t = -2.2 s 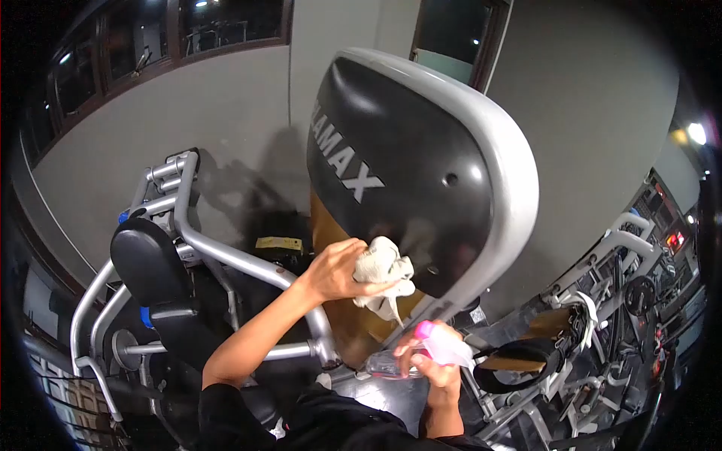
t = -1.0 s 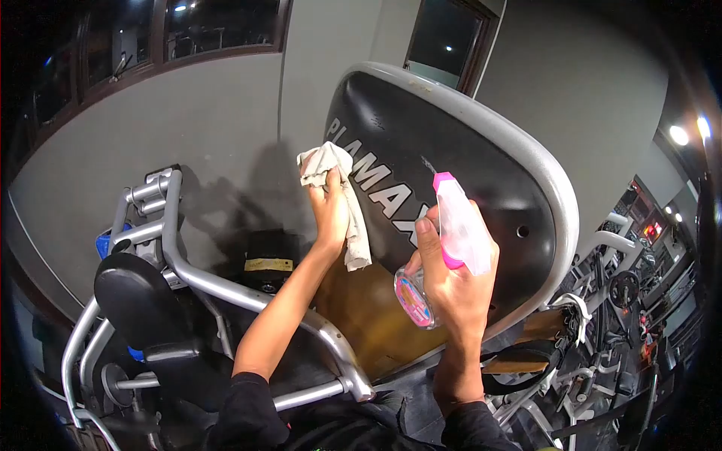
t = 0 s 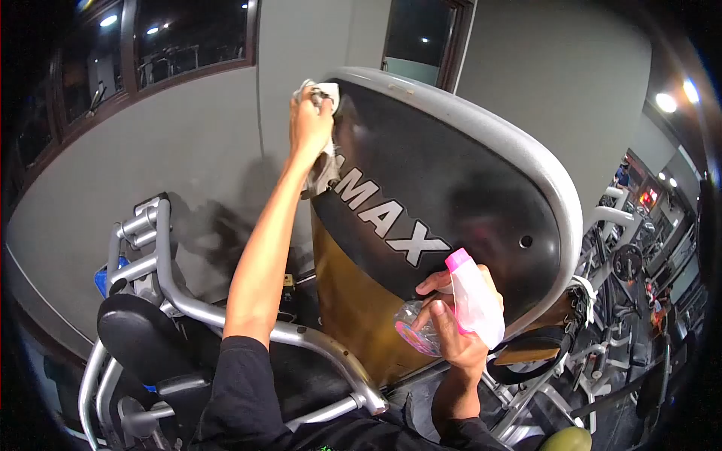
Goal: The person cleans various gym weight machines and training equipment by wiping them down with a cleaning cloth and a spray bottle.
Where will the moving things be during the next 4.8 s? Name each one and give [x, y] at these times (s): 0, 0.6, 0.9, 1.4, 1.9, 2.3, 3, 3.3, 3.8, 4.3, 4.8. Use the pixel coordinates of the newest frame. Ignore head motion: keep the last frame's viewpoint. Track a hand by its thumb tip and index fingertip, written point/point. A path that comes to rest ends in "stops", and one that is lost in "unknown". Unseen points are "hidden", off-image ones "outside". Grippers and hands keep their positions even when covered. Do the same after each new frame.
white cleaning cloth: [323, 118] [334, 94] [302, 124] [388, 106] [310, 116] [399, 238] [298, 170] [303, 183] [355, 287] [296, 193] [306, 234]
clear spray bottle with pink nozzle: [455, 312] [451, 313] [450, 315] [446, 317] [464, 341] [443, 333] [451, 334] [449, 334] [452, 346] [441, 358] [425, 352]
left hand: [330, 102]/[319, 87] [341, 75]/[332, 70] [303, 96]/[294, 106] [388, 115]/[385, 97] [311, 109]/[306, 110] [391, 255]/[404, 233] [295, 161]/[294, 164] [310, 189]/[313, 184] [361, 287]/[358, 272] [296, 185]/[295, 182] [305, 227]/[304, 221]
right hand: [429, 299]/[443, 277] [430, 313]/[454, 282] [430, 312]/[446, 290] [429, 310]/[442, 290] [459, 341]/[467, 313] [427, 337]/[437, 310] [446, 343]/[447, 313] [452, 351]/[448, 319] [449, 358]/[440, 331] [430, 368]/[440, 325] [429, 358]/[428, 326]

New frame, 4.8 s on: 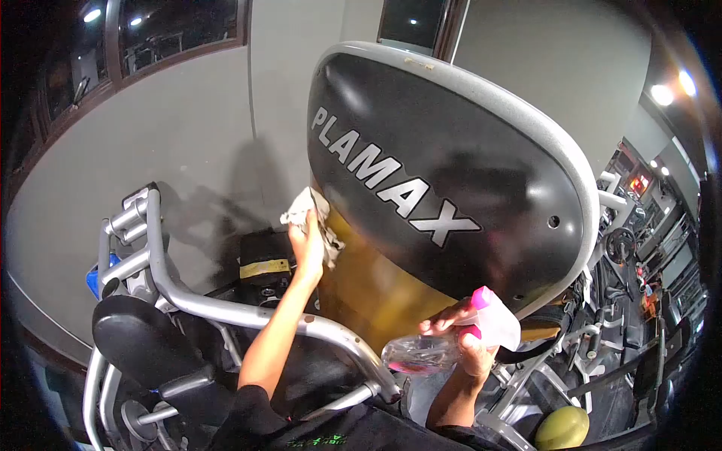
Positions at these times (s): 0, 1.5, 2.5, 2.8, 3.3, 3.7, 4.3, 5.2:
white cleaning cloth: [311, 216] [387, 298] [566, 175] [540, 309] [590, 233] [489, 334] [570, 327] [561, 353]
clear spray bottle with pink nozzle: [457, 336] [466, 342] [534, 367] [538, 373] [544, 379] [557, 366] [565, 358] [527, 394]
left hand: [310, 210]/[308, 203] [395, 308]/[398, 293] [547, 190]/[580, 164] [525, 310]/[544, 310] [565, 248]/[605, 228] [478, 340]/[498, 337] [556, 352]/[576, 321] [534, 384]/[526, 380]
right hand: [463, 342]/[457, 309] [454, 345]/[460, 316] [523, 373]/[536, 355] [530, 377]/[538, 363] [537, 383]/[545, 370] [554, 372]/[556, 357] [555, 379]/[552, 360] [549, 428]/[548, 368]

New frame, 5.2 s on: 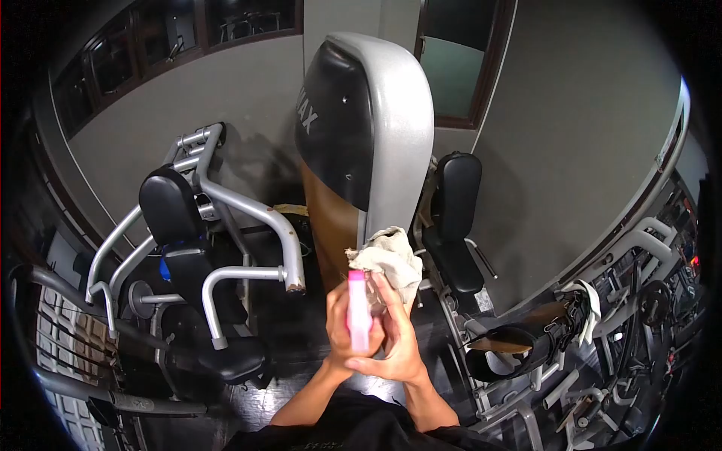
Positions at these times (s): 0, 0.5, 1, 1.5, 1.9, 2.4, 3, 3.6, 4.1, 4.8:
white cleaning cloth: [389, 262] [439, 306] [468, 342] [459, 332] [421, 234] [380, 76] [373, 71] [354, 69] [376, 245] [385, 100]
clear spray bottle with pink nozzle: [360, 313] [320, 340] [289, 262] [296, 257] [327, 338] [303, 306] [276, 269] [273, 278] [272, 282] [293, 286]
left hand: [381, 316]/[355, 286] [340, 341]/[327, 313] [321, 250]/[306, 225] [325, 248]/[308, 211] [352, 337]/[346, 317] [322, 304]/[315, 285] [300, 268]/[293, 245] [294, 281]/[291, 262] [292, 286]/[289, 264] [312, 290]/[309, 269]
right hand: [346, 363]/[373, 276] [459, 328]/[461, 290] [482, 354]/[488, 324] [466, 339]/[476, 328] [397, 257]/[457, 222] [384, 61]/[403, 25] [392, 95]/[371, 69] [355, 49]/[346, 40] [381, 250]/[364, 234] [395, 77]/[394, 58]

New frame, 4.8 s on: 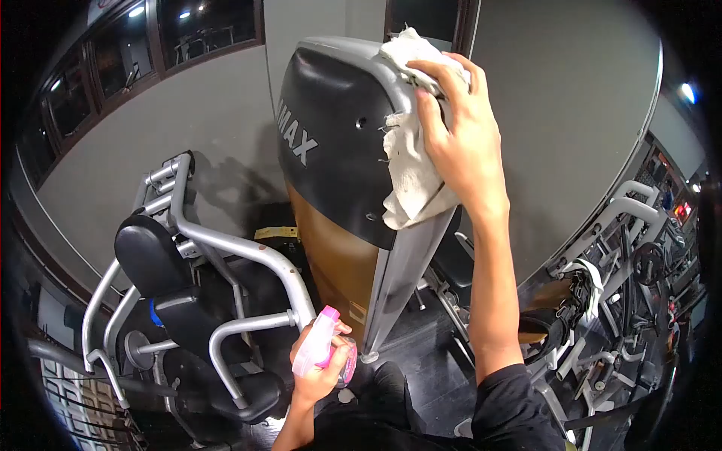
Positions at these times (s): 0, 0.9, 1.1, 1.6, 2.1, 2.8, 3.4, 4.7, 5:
white cleaning cloth: [415, 124] [437, 226] [421, 282] [438, 136] [447, 265] [409, 299] [357, 264] [376, 320] [485, 178]
clear spray bottle with pink nozzle: [324, 346] [315, 337] [319, 334] [315, 342] [322, 342] [309, 354] [294, 364] [316, 384] [331, 375]
left hand: [346, 346]/[337, 323] [334, 334]/[326, 313] [338, 333]/[332, 314] [333, 337]/[325, 318] [341, 342]/[332, 319] [326, 352]/[316, 330] [308, 360]/[298, 337] [340, 388]/[335, 371] [357, 383]/[353, 365]
right hand: [427, 96]/[423, 70] [415, 239]/[430, 224] [403, 287]/[416, 279] [462, 103]/[461, 85] [454, 272]/[465, 261] [407, 316]/[405, 305] [381, 290]/[366, 276] [387, 310]/[386, 284] [464, 139]/[453, 93]

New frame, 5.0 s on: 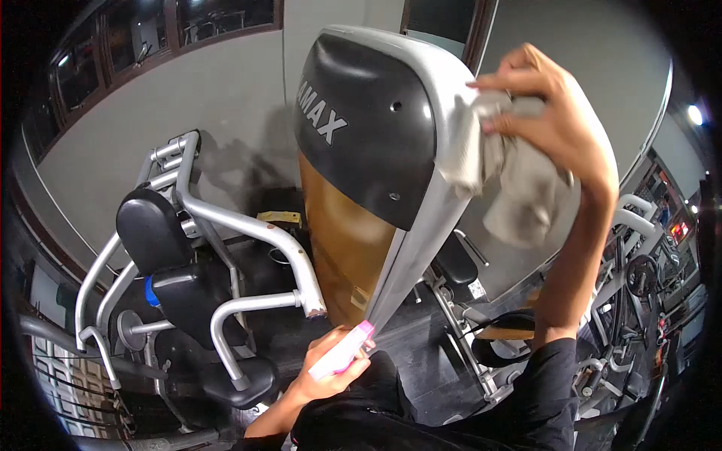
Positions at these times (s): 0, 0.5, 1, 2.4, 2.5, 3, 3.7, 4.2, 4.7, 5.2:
white cleaning cloth: [508, 163] [449, 115] [433, 37] [414, 283] [423, 274] [413, 287] [416, 284] [433, 249] [433, 256] [425, 273]
clear spray bottle with pink nozzle: [344, 352] [374, 340] [385, 334] [429, 327] [430, 328] [426, 335] [435, 334] [436, 335] [439, 329] [435, 335]
left hand: [369, 361]/[368, 341] [394, 345]/[390, 316] [405, 336]/[401, 315] [441, 318]/[422, 309] [442, 318]/[423, 309] [435, 328]/[421, 312] [442, 326]/[426, 312] [444, 325]/[425, 313] [450, 320]/[435, 305] [443, 327]/[432, 312]
right hand: [491, 128]/[485, 87] [433, 126]/[468, 87] [433, 39]/[434, 26] [414, 299]/[413, 287] [423, 292]/[426, 278] [416, 302]/[415, 287] [417, 291]/[415, 276] [432, 264]/[435, 241] [431, 267]/[431, 245] [420, 282]/[422, 258]

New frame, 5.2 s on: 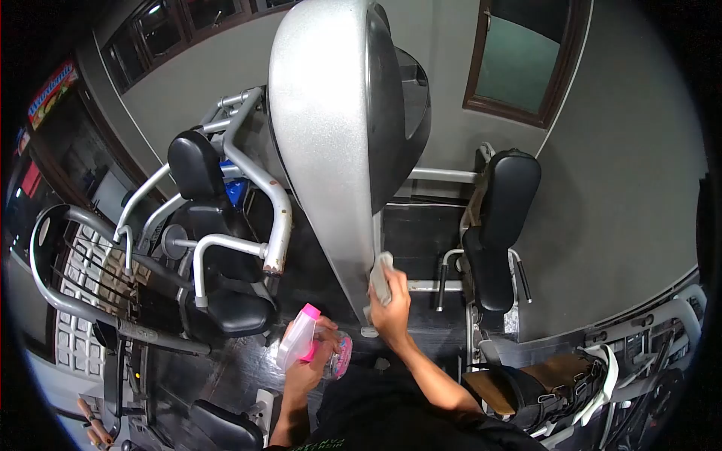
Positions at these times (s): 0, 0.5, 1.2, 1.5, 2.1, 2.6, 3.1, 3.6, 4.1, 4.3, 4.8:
white cleaning cloth: [380, 280] [379, 293] [379, 296] [384, 262] [391, 277] [338, 205] [358, 292] [354, 256] [309, 222] [323, 238] [311, 285]
clear spray bottle with pink nozzle: [311, 343] [311, 341] [302, 341] [299, 331] [237, 314] [229, 307] [223, 298] [219, 309] [232, 317] [225, 312] [219, 310]
left hand: [330, 342]/[323, 320] [331, 343]/[321, 325] [322, 341]/[314, 325] [319, 330]/[313, 315] [250, 313]/[250, 299] [241, 313]/[242, 305] [235, 306]/[237, 289] [226, 319]/[232, 309] [238, 330]/[239, 324] [235, 324]/[236, 312] [230, 318]/[232, 300]
right hand: [372, 287]/[382, 261] [371, 299]/[381, 282] [375, 301]/[380, 289] [377, 273]/[387, 250] [376, 287]/[396, 277] [334, 239]/[310, 210] [348, 302]/[354, 291] [345, 275]/[330, 258] [302, 258]/[291, 238] [310, 266]/[310, 249] [315, 305]/[312, 286]

